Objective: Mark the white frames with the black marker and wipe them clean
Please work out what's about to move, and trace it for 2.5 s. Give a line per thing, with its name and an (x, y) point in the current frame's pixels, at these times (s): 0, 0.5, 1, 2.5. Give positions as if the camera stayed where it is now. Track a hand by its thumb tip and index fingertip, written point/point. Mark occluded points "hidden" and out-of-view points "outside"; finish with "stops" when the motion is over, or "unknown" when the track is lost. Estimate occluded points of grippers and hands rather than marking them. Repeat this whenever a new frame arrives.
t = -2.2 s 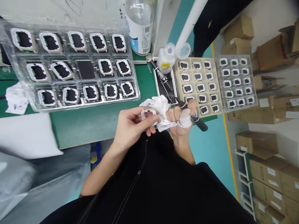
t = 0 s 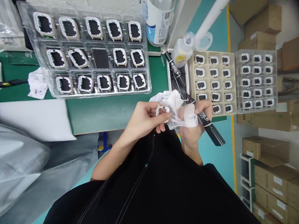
black marker: (201, 117) (205, 114) (202, 117) (176, 125)
white wiping cloth: (171, 107) (172, 107) (173, 104) (165, 99)
white plastic frame: (163, 113) (166, 115) (157, 107) hidden
left hand: (179, 116)/(168, 119) (184, 119)/(171, 119) (171, 109)/(163, 109) (125, 61)/(115, 51)

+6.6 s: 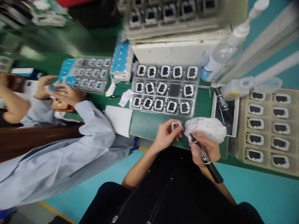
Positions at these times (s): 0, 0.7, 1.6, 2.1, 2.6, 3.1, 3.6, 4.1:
left hand: (185, 127)/(183, 124) (184, 126)/(181, 130) (182, 128)/(183, 127) (181, 128)/(183, 127) (181, 128)/(180, 133) (182, 128)/(179, 132) (182, 128)/(179, 133) (182, 128)/(178, 134)

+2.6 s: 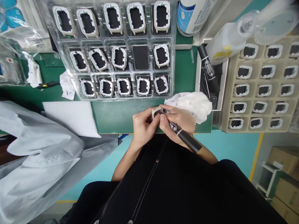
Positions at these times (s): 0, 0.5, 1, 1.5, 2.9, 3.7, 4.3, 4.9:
black marker: (182, 133) (180, 135) (181, 135) (182, 134) (188, 136) (192, 130) (193, 131) (185, 132)
left hand: (161, 112)/(161, 117) (163, 113)/(161, 116) (162, 113)/(161, 117) (162, 112)/(160, 119) (163, 113)/(161, 117) (166, 111)/(162, 118) (170, 112)/(166, 117) (170, 112)/(160, 122)

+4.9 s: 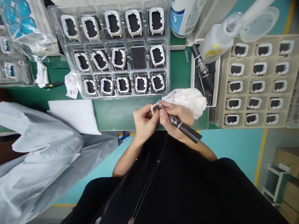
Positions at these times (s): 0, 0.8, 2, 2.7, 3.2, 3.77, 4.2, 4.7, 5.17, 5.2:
black marker: (180, 126) (196, 128) (195, 130) (186, 126) (183, 125) (183, 123) (179, 128) stops
white plastic frame: (157, 109) (134, 78) hidden (137, 57) stops
white plastic frame: (157, 55) (157, 55) (159, 58) (156, 105) (158, 106) stops
left hand: (165, 107)/(157, 118) (146, 79)/(139, 77) (158, 60)/(154, 62) (167, 107)/(162, 106) (164, 107)/(164, 106) (164, 106)/(165, 107) (164, 106)/(163, 110) (165, 106)/(159, 114) stops
right hand: (159, 112)/(160, 116) (178, 113)/(183, 115) (178, 113)/(182, 117) (167, 112)/(170, 116) (162, 109)/(164, 112) (162, 108)/(163, 110) (160, 109)/(159, 114) stops

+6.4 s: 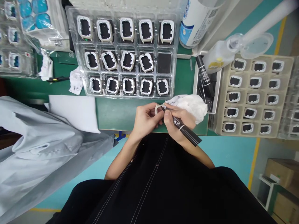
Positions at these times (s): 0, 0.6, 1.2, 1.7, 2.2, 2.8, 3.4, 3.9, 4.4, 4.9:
black marker: (182, 127) (182, 127) (183, 127) (186, 132) (183, 128) (199, 134) (195, 133) (196, 133) (195, 132) (194, 132)
white plastic frame: (160, 110) (160, 110) (161, 110) (157, 111) (157, 110) (154, 93) (167, 62) stops
white plastic frame: (85, 27) (85, 27) (85, 27) (85, 27) (85, 27) (85, 27) (85, 27) (85, 27) (90, 32) (87, 29)
left hand: (170, 112)/(160, 117) (167, 112)/(160, 117) (170, 112)/(160, 117) (168, 114)/(161, 115) (169, 112)/(158, 115) (164, 96)/(161, 97) (168, 66)/(163, 65) (95, 26)/(90, 27) (88, 36)/(81, 28) (90, 40)/(83, 27)
right hand: (164, 111)/(165, 115) (165, 111)/(165, 115) (166, 112)/(166, 117) (167, 117)/(171, 121) (161, 116)/(166, 116) (183, 117)/(190, 117) (180, 116)/(186, 118) (181, 116)/(185, 119) (180, 115)/(184, 118) (177, 115)/(183, 116)

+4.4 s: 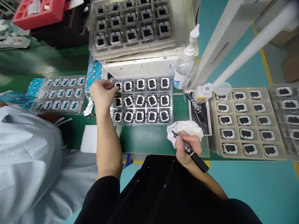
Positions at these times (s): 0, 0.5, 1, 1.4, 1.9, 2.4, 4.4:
black marker: (191, 152) (190, 152) (191, 151) (181, 148) (180, 148) (179, 146) hidden
white plastic frame: (118, 86) (117, 85) (115, 106) (159, 133) stops
left hand: (116, 89)/(113, 85) (117, 91)/(114, 86) (126, 104)/(119, 103) (166, 134)/(164, 133) (166, 134)/(164, 132) (164, 134)/(164, 132) (162, 134)/(162, 137)
right hand: (177, 137)/(180, 139) (175, 137)/(180, 138) (175, 138)/(181, 138) (165, 137)/(168, 140) (163, 136)/(163, 138) (163, 136)/(164, 138) unknown

